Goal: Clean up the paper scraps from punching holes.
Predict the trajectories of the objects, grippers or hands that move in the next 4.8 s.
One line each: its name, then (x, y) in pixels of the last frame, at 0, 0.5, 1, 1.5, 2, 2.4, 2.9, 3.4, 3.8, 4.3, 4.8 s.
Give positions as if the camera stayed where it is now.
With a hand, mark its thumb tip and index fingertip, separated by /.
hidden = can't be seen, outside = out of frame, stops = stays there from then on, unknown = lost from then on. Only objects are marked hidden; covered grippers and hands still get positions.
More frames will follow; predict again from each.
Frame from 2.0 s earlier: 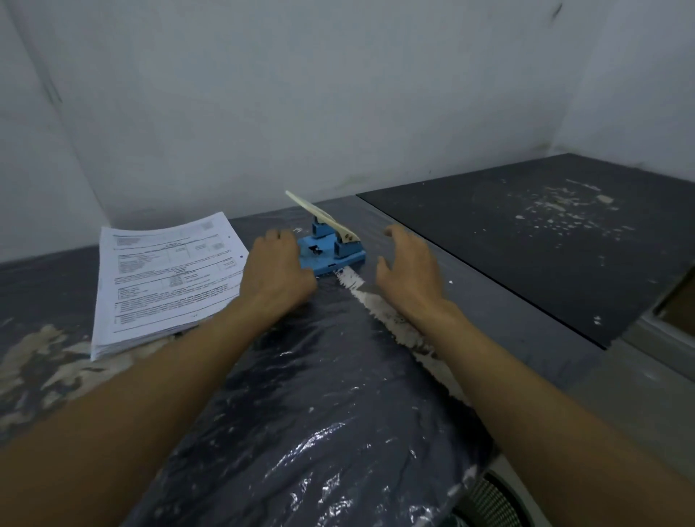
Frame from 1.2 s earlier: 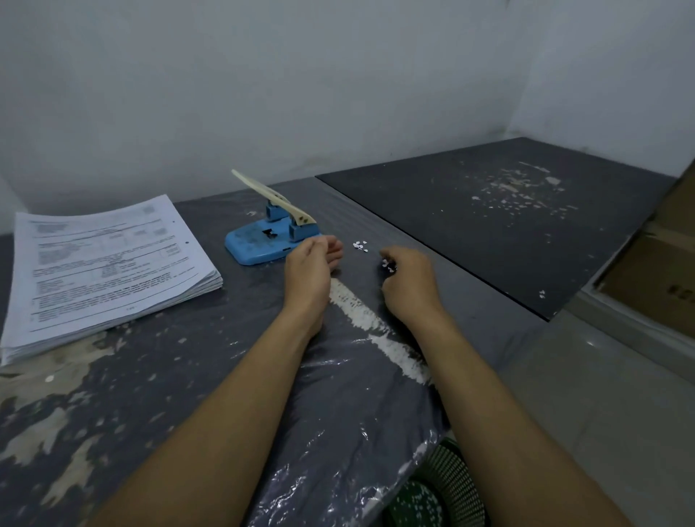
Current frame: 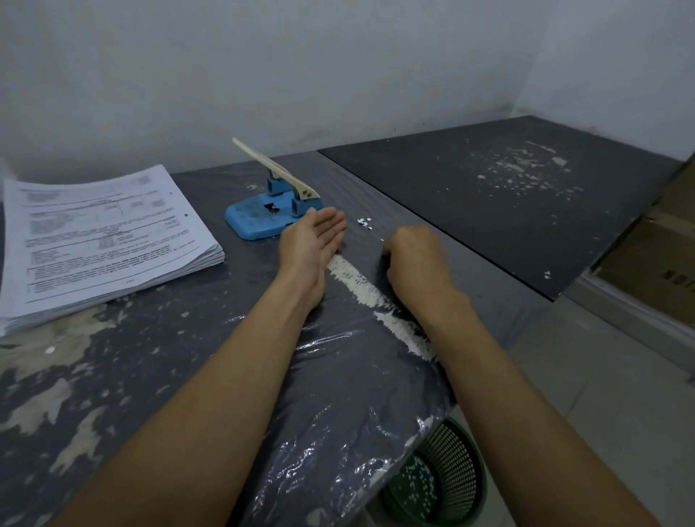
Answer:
white paper punch scraps: (359, 241) (327, 238) (321, 253) (311, 250) (309, 249) (309, 250) (309, 249) (312, 250) (320, 251) (317, 250) (313, 250)
left hand: (312, 214)/(335, 216) (313, 224)/(343, 218) (308, 228)/(337, 222) (300, 220)/(336, 211) (299, 218)/(334, 211) (299, 218)/(335, 211) (299, 218)/(335, 210) (302, 220)/(338, 212) (306, 226)/(342, 215) (301, 222)/(337, 210) (297, 220)/(335, 209)
right hand: (412, 258)/(394, 257) (334, 234)/(326, 224) (335, 238)/(326, 230) (427, 252)/(404, 238) (405, 245)/(378, 225) (392, 245)/(365, 224) (388, 247)/(360, 239) (412, 247)/(395, 247) (327, 244)/(324, 229) (354, 206)/(348, 194) (394, 238)/(351, 221)

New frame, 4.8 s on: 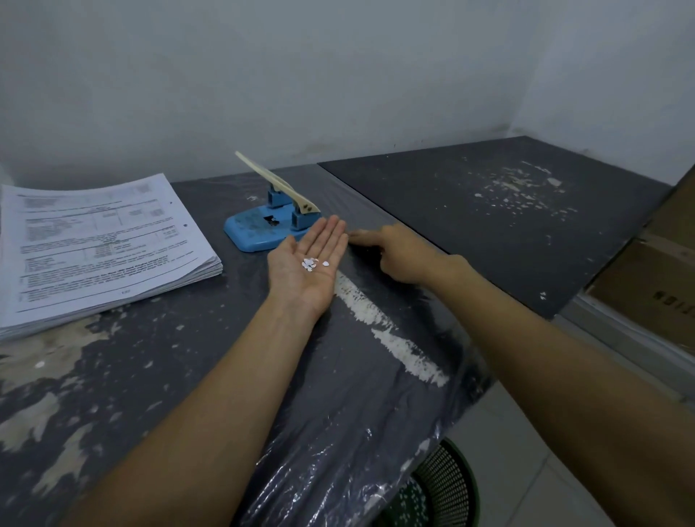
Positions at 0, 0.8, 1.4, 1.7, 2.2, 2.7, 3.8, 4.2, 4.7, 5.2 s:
white paper punch scraps: (312, 264) (327, 268) (326, 269) (325, 269) (327, 269) (352, 272) (338, 273) (344, 276) (368, 274) (502, 335)
left hand: (297, 234)/(335, 224) (317, 237)/(354, 231) (316, 237)/(353, 230) (316, 237)/(353, 230) (317, 238)/(354, 232) (341, 245)/(369, 231) (323, 244)/(361, 232) (327, 245)/(365, 235) (357, 241)/(400, 233) (493, 294)/(547, 290)
right hand: (392, 254)/(349, 236) (417, 290)/(406, 273) (403, 269)/(385, 259) (399, 275)/(388, 273) (425, 268)/(406, 270) (367, 256)/(354, 249) (418, 276)/(420, 279) (371, 248)/(369, 252) (431, 253)/(402, 252) (562, 329)/(529, 309)

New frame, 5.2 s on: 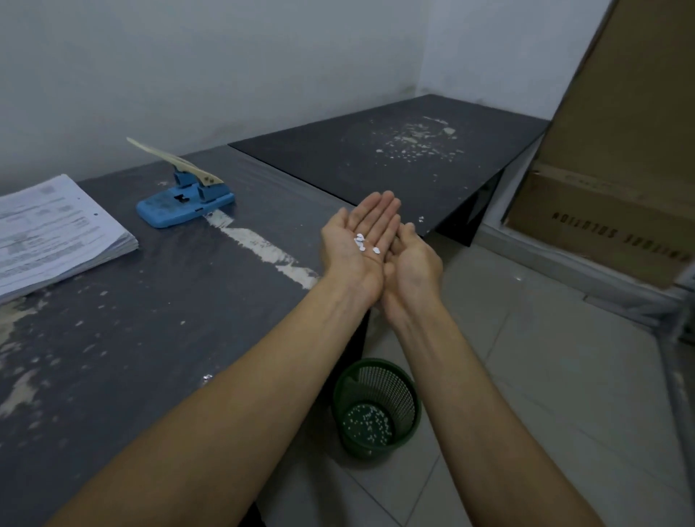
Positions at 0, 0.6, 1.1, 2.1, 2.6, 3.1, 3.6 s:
white paper punch scraps: (363, 242) (426, 354) (383, 384) hidden hidden hidden hidden
left hand: (349, 213)/(387, 202) (420, 325)/(453, 320) (375, 360)/(399, 358) (347, 354)/(369, 364) (349, 346)/(373, 354) (358, 330)/(383, 337) (359, 315)/(381, 328)
right hand: (401, 228)/(378, 219) (460, 346)/(442, 333) (404, 377)/(393, 369) (375, 381)/(368, 371) (386, 380)/(373, 373) (394, 363)/(376, 357) (395, 366)/(391, 358)

